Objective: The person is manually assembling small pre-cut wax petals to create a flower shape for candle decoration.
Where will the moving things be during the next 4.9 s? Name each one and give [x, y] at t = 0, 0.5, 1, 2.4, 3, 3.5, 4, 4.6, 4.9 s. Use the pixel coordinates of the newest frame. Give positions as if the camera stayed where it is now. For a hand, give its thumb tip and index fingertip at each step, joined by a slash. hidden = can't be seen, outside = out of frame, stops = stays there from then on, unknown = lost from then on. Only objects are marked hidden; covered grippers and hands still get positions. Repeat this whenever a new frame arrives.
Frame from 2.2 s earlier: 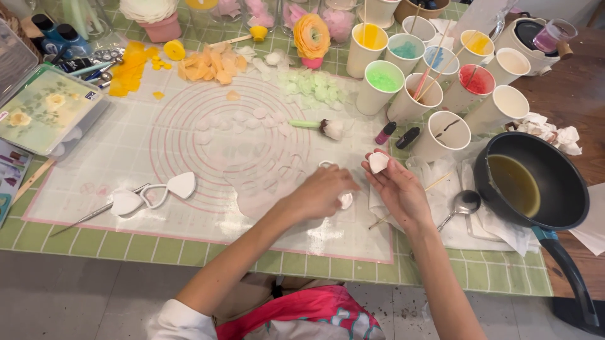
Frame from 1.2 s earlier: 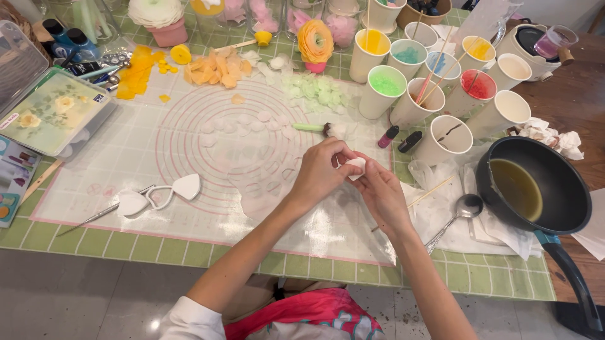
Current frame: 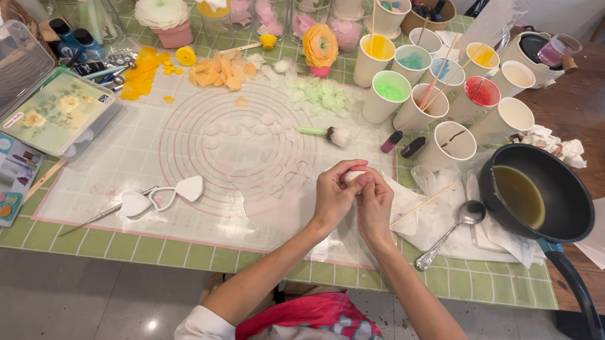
white petal mold half (concave): [354, 175] [354, 177] [379, 178] [370, 185] [325, 203] [290, 210] [290, 206] [295, 210] [297, 212]
white petal mold half (convex): [353, 178] [347, 178] [345, 201] stops
small white petal outline cutter: [336, 173] [336, 173] [336, 173] hidden [266, 204] [259, 208] [256, 205] [259, 205] [261, 207]
left hand: [367, 175]/[367, 164] [351, 170]/[346, 156] [352, 201]/[346, 194] [340, 185]/[342, 171] [270, 196]/[272, 192] [256, 199]/[258, 193] [256, 216]/[256, 199] [260, 212]/[257, 208] [261, 213]/[259, 208]
right hand: [367, 173]/[354, 169] [364, 179]/[350, 164] [391, 178]/[375, 167] [381, 178]/[364, 168] [305, 204]/[307, 202] [266, 220]/[268, 200] [272, 215]/[265, 199] [268, 216]/[268, 205] [273, 216]/[274, 208]

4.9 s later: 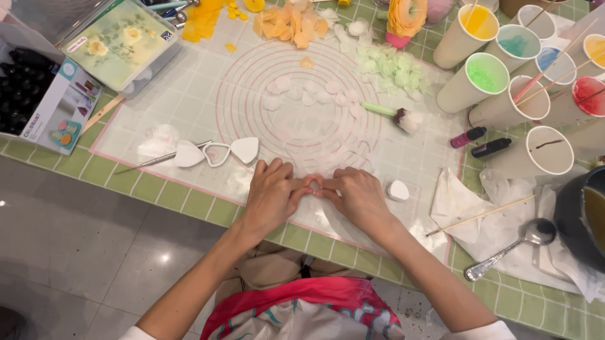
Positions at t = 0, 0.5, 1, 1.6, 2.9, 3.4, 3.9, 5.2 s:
white petal mold half (concave): [348, 197] [351, 201] [351, 201] [352, 201] hidden [443, 195] [443, 198] [427, 174]
small white petal outline cutter: [315, 186] [317, 191] [317, 196] [316, 192] [358, 179] [390, 166] [397, 163] hidden
pale pink wax petal: hidden hidden hidden hidden [362, 184] [391, 168] hidden [427, 175]
left hand: [310, 192]/[308, 185] [318, 201]/[319, 181] [312, 205]/[321, 192] [319, 202]/[320, 194] [364, 182]/[376, 178] [401, 164]/[407, 163] [388, 154]/[397, 148] [429, 170]/[418, 168]
right hand: [320, 196]/[322, 187] [329, 211]/[327, 181] [329, 211]/[327, 180] [330, 211]/[330, 180] [371, 197]/[370, 183] [417, 183]/[409, 179] [437, 178]/[430, 172] [445, 173]/[424, 159]

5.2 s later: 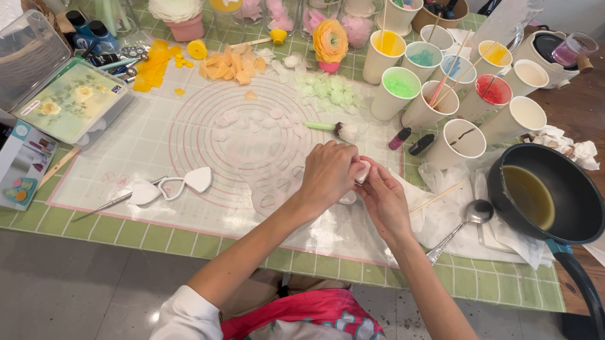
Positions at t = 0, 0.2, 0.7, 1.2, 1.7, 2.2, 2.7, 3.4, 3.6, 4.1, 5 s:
white petal mold half (concave): [363, 171] [363, 172] [361, 173] [363, 171] [383, 171] [375, 170] [372, 171] [358, 166] [358, 165] [372, 171] [381, 179]
white petal mold half (convex): [348, 197] [348, 197] [348, 197] [348, 197] [347, 193] [373, 167] [368, 174] [358, 168] [357, 167] [367, 173] [357, 197]
pale pink wax petal: [362, 171] [362, 172] [360, 173] [362, 170] [383, 170] hidden hidden hidden hidden hidden [379, 177]
left hand: [362, 166]/[353, 166] [363, 164]/[353, 165] [361, 166]/[353, 166] [365, 165]/[358, 163] [350, 200]/[356, 182] [378, 181]/[382, 148] [374, 189]/[382, 151] [358, 168]/[359, 159] [353, 167]/[357, 161] [366, 166]/[364, 159] [372, 179]/[373, 165]
right hand: [376, 166]/[359, 158] [374, 168]/[360, 158] [374, 169]/[359, 157] [373, 170]/[362, 157] [397, 171]/[387, 158] [388, 171]/[371, 159] [382, 171]/[370, 157] [363, 167]/[359, 160] [363, 167]/[360, 162] [380, 175]/[369, 161] [396, 178]/[379, 170]

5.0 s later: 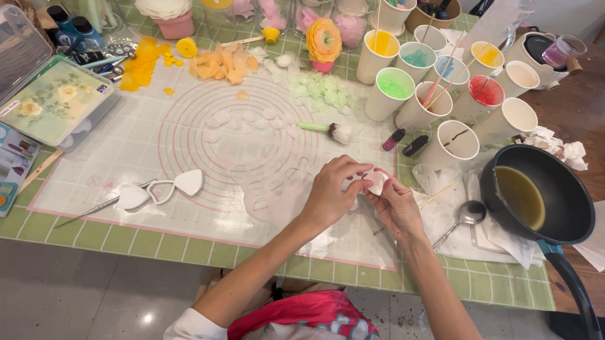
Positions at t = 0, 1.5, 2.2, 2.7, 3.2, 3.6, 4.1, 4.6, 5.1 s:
white petal mold half (concave): [376, 181] [346, 197] [306, 203] [301, 203] [303, 204] [313, 209] stops
small white petal outline cutter: hidden [286, 199] [282, 205] [281, 205] [283, 206] [282, 208] [285, 208] [282, 211] [278, 182]
left hand: [368, 182]/[369, 168] [284, 212]/[288, 193] [279, 217]/[282, 201] [277, 209]/[277, 200] [278, 211]/[277, 205] [281, 222]/[283, 203] [281, 216]/[286, 203] [281, 222]/[286, 199] [281, 185]/[286, 175]
right hand: [391, 180]/[374, 172] [328, 198]/[325, 189] [288, 213]/[290, 199] [287, 213]/[287, 200] [288, 216]/[289, 205] [298, 223]/[295, 195] stops

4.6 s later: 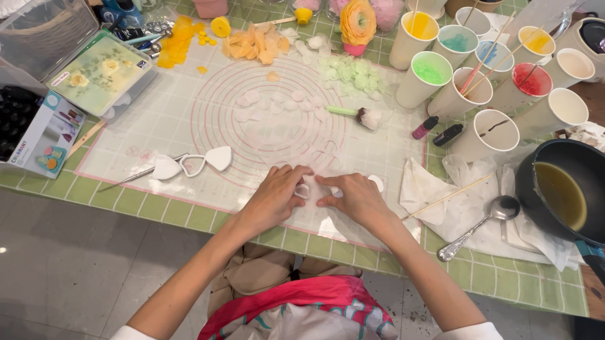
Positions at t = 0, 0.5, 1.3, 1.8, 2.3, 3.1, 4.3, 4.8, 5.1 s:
white petal mold half (concave): [336, 192] [338, 190] [380, 188] [393, 181] [407, 173] [394, 179] [384, 166] [411, 163] [405, 160]
white petal mold half (convex): [376, 183] [376, 183] [376, 183] [376, 183] [376, 183] [376, 183] [376, 183] [370, 180] [391, 160]
small white petal outline cutter: [302, 191] [301, 161] [345, 170] [356, 165] [375, 160] [372, 153] hidden [376, 163] hidden
pale pink wax petal: hidden [300, 162] [345, 171] [358, 166] [375, 161] hidden [384, 164] [411, 162] [405, 159]
left hand: [300, 201]/[308, 178] [303, 164]/[309, 154] [349, 176]/[357, 167] [359, 164]/[356, 161] [371, 159]/[379, 146] [380, 154]/[380, 152] [387, 157]/[375, 150] [368, 190]/[376, 174] [400, 169]/[398, 149]
right hand: [318, 206]/[317, 178] [318, 206]/[318, 178] [351, 184]/[352, 172] [369, 175]/[367, 163] [388, 163]/[380, 164] [396, 162]/[386, 160] [396, 160]/[379, 150] [431, 161]/[409, 153] [423, 159]/[403, 149]

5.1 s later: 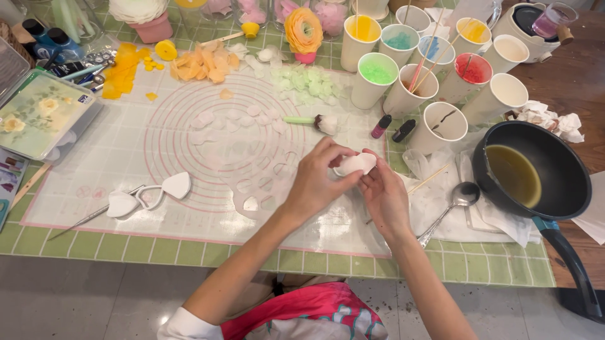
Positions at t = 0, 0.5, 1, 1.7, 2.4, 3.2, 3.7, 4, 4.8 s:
white petal mold half (concave): [367, 162] [364, 163] [351, 171] [349, 173] [350, 175] [364, 177] [359, 178] [347, 174] [377, 169]
white petal mold half (convex): [350, 166] [359, 163] [349, 174] [347, 174] [344, 178] hidden hidden [337, 192] [337, 192]
pale pink wax petal: [367, 161] hidden hidden hidden hidden [361, 176] [355, 178] [258, 170] hidden
left hand: [360, 174]/[355, 155] [368, 175]/[361, 154] [353, 180]/[348, 155] [337, 167]/[345, 165] [340, 165]/[339, 166] [357, 184]/[355, 169] [349, 185]/[348, 181] [281, 162]/[283, 161] [321, 171]/[317, 165]
right hand: [382, 160]/[364, 152] [383, 161]/[357, 154] [351, 178]/[344, 162] [346, 175]/[342, 164] [355, 180]/[347, 164] [373, 178]/[359, 170] [365, 180]/[355, 168] [354, 180]/[344, 166] [391, 158]/[376, 155]

